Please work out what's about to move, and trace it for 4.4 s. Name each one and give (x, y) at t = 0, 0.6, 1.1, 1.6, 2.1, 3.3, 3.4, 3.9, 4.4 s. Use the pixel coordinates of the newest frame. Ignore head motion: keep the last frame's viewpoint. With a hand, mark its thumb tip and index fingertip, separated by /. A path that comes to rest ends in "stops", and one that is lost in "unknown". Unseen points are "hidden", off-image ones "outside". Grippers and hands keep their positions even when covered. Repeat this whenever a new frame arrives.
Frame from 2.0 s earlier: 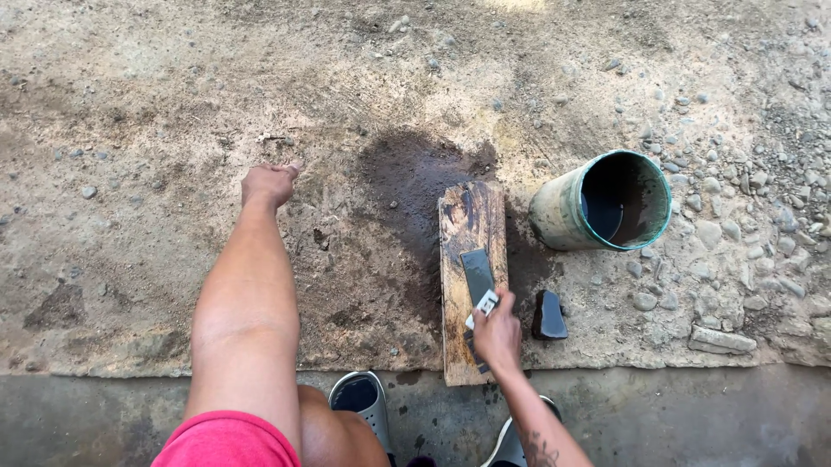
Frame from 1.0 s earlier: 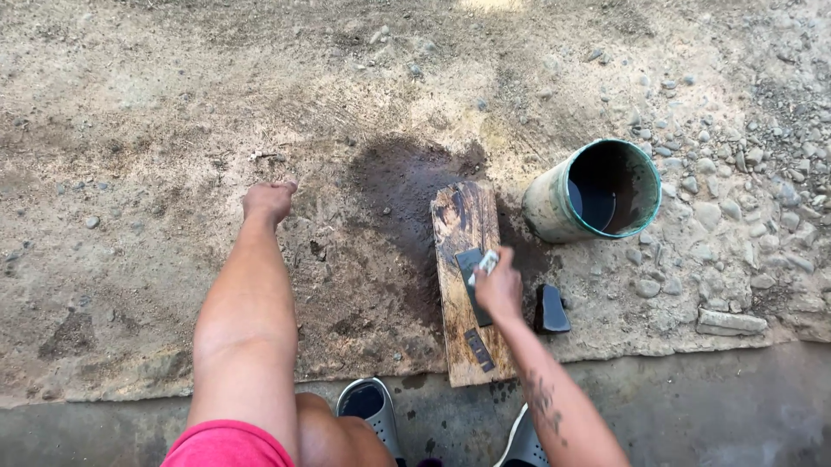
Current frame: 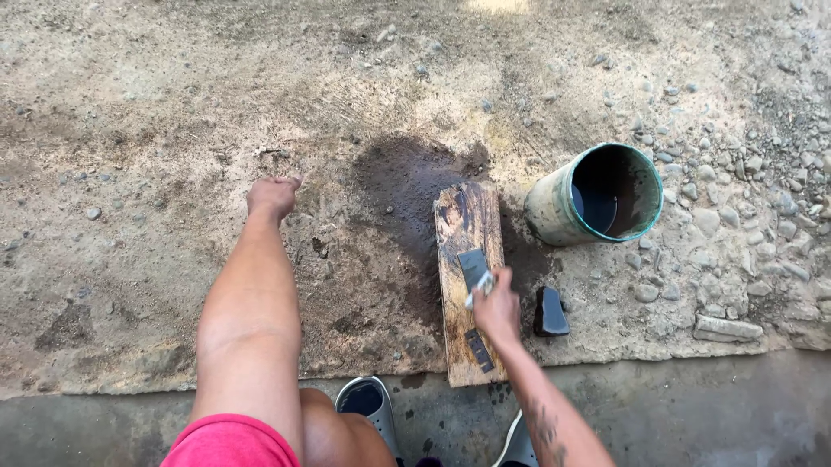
small silver metal blade assembly: (480, 288) (487, 273) (491, 303) (492, 299) (485, 292) (488, 302) (488, 271) (483, 277) (482, 307)
right hand: (479, 289)/(494, 273) (480, 281)/(503, 255) (480, 313)/(510, 289) (480, 309)/(509, 285) (476, 305)/(497, 280) (480, 312)/(502, 286) (479, 282)/(499, 261) (476, 291)/(499, 266) (474, 315)/(495, 290)

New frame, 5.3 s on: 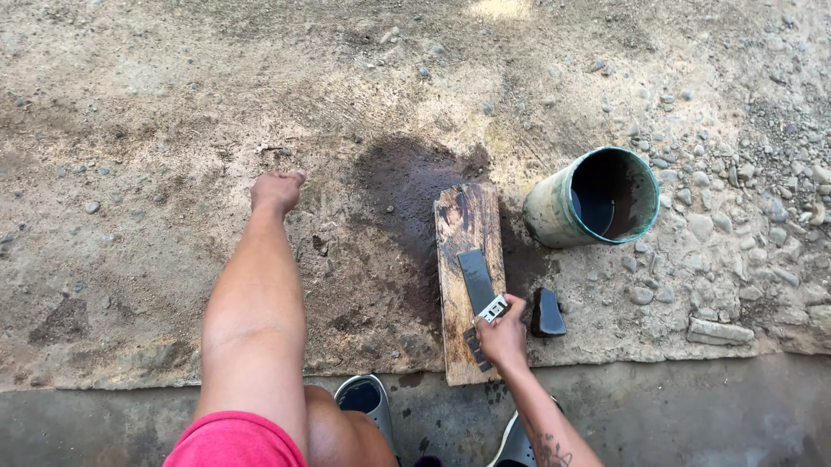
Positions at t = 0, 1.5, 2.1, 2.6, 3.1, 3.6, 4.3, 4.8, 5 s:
small silver metal blade assembly: (492, 310) (480, 267) (485, 308) (486, 304) (483, 280) (481, 272) (486, 310) (484, 312) (484, 274)
right hand: (483, 321)/(506, 298) (472, 277)/(492, 259) (479, 322)/(502, 294) (481, 317)/(501, 291) (477, 293)/(497, 268) (473, 283)/(495, 262) (479, 323)/(501, 296) (478, 321)/(498, 296) (476, 292)/(497, 270)

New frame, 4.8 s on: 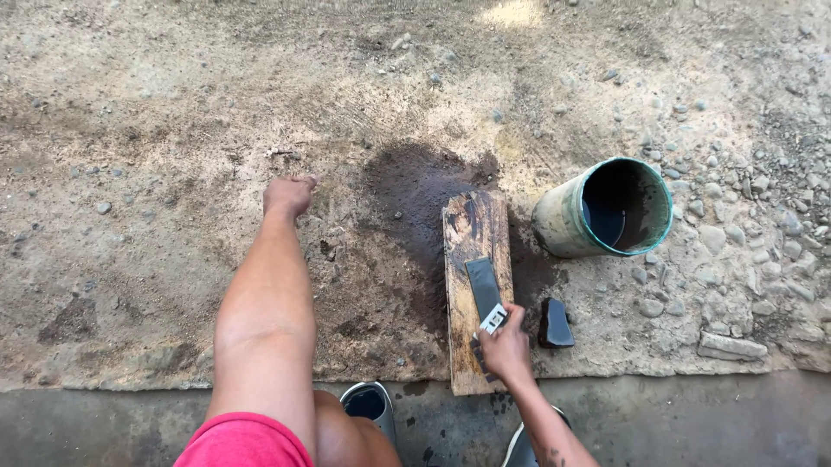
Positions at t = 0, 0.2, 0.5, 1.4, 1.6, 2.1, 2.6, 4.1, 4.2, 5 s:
small silver metal blade assembly: (492, 320) (493, 282) (496, 298) (487, 281) (483, 307) (484, 317) (487, 299) (550, 278) (563, 283) (575, 309)
left hand: (318, 178)/(305, 192) (314, 179)/(306, 191) (314, 180)/(305, 193) (319, 181)/(314, 195) (317, 180)/(312, 194) (313, 184)/(309, 196) (320, 177)/(308, 193) (524, 344)/(572, 240) (552, 353)/(587, 250) (547, 339)/(613, 282)
right hand: (486, 330)/(507, 305) (485, 301)/(506, 279) (486, 309)/(511, 286) (479, 290)/(502, 269) (475, 316)/(499, 290) (479, 327)/(501, 301) (477, 309)/(499, 283) (554, 301)/(547, 253) (564, 305)/(561, 254) (570, 334)/(591, 259)

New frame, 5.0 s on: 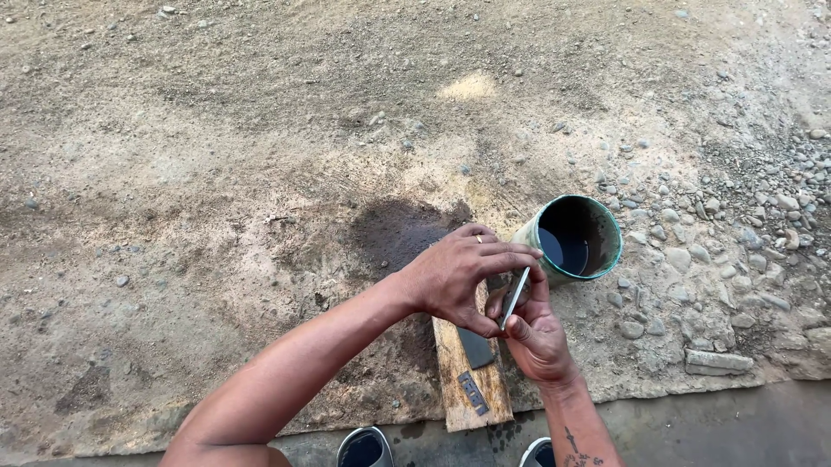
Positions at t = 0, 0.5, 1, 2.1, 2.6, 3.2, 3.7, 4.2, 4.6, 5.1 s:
small silver metal blade assembly: (514, 297) (476, 343) (476, 340) (466, 296) (463, 311) (469, 343) (462, 318) (467, 348) (472, 316) (474, 332)
left hand: (494, 326)/(536, 265) (379, 240)/(364, 196) (330, 230)/(311, 218) (327, 232)/(300, 225) (329, 234)/(306, 229) stops
right hand: (513, 320)/(527, 257) (474, 353)/(492, 325) (473, 345)/(492, 325) (466, 306)/(481, 285) (462, 320)/(478, 297) (467, 345)/(480, 321) (462, 330)/(473, 313) (469, 347)/(482, 323) (465, 322)/(486, 300) (467, 336)/(487, 316)

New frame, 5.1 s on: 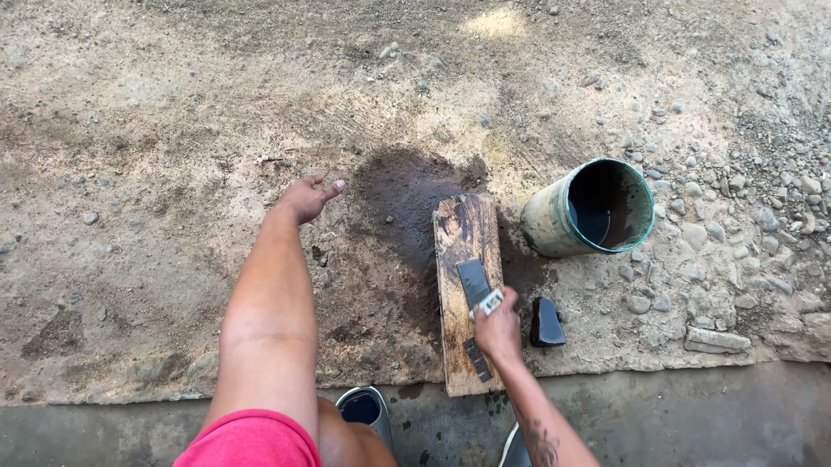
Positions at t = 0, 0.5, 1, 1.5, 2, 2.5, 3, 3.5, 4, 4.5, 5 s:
small silver metal blade assembly: (488, 304) (491, 313) (484, 311) (484, 278) (484, 278) (480, 295) (486, 319) (487, 314) (483, 288) (480, 274) (477, 275)
right hand: (481, 307)/(503, 289) (483, 313)/(509, 291) (480, 319)/(500, 294) (480, 292)/(499, 273) (479, 284)/(498, 267) (479, 303)/(494, 282) (482, 325)/(501, 300) (481, 320)/(502, 299) (476, 294)/(496, 277) (474, 282)/(493, 267) (473, 283)/(490, 266)

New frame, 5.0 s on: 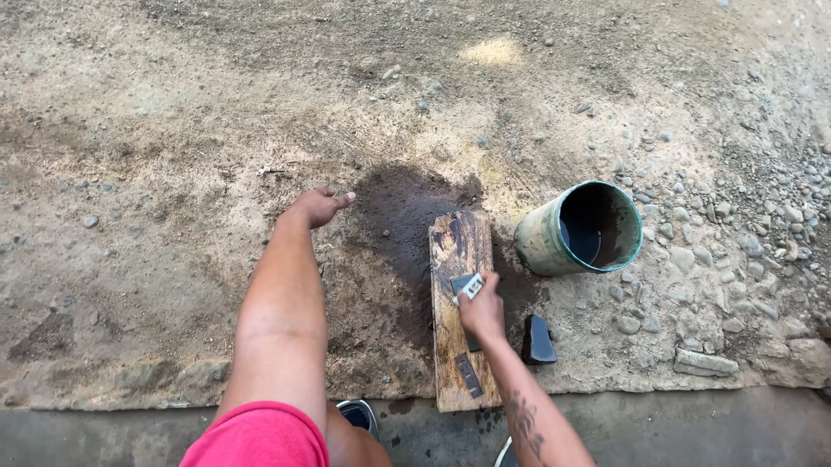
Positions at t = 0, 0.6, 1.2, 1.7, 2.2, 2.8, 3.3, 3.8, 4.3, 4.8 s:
small silver metal blade assembly: (470, 288) (474, 335) (473, 332) (468, 325) (473, 292) (496, 317) (487, 318) (479, 318) (483, 312) (480, 326)
left hand: (353, 198)/(328, 193) (355, 201)/(331, 196) (353, 200)/(333, 193) (355, 199)/(333, 197) (354, 199)/(329, 195) (374, 195)/(357, 203) (393, 206)/(374, 209) (350, 226)/(331, 227) (362, 215)/(342, 211) (366, 215)/(342, 211)
right hand: (465, 296)/(483, 279) (468, 336)/(488, 317) (470, 335)/(488, 319) (463, 334)/(483, 316) (468, 303)/(486, 287) (487, 320)/(510, 296) unknown

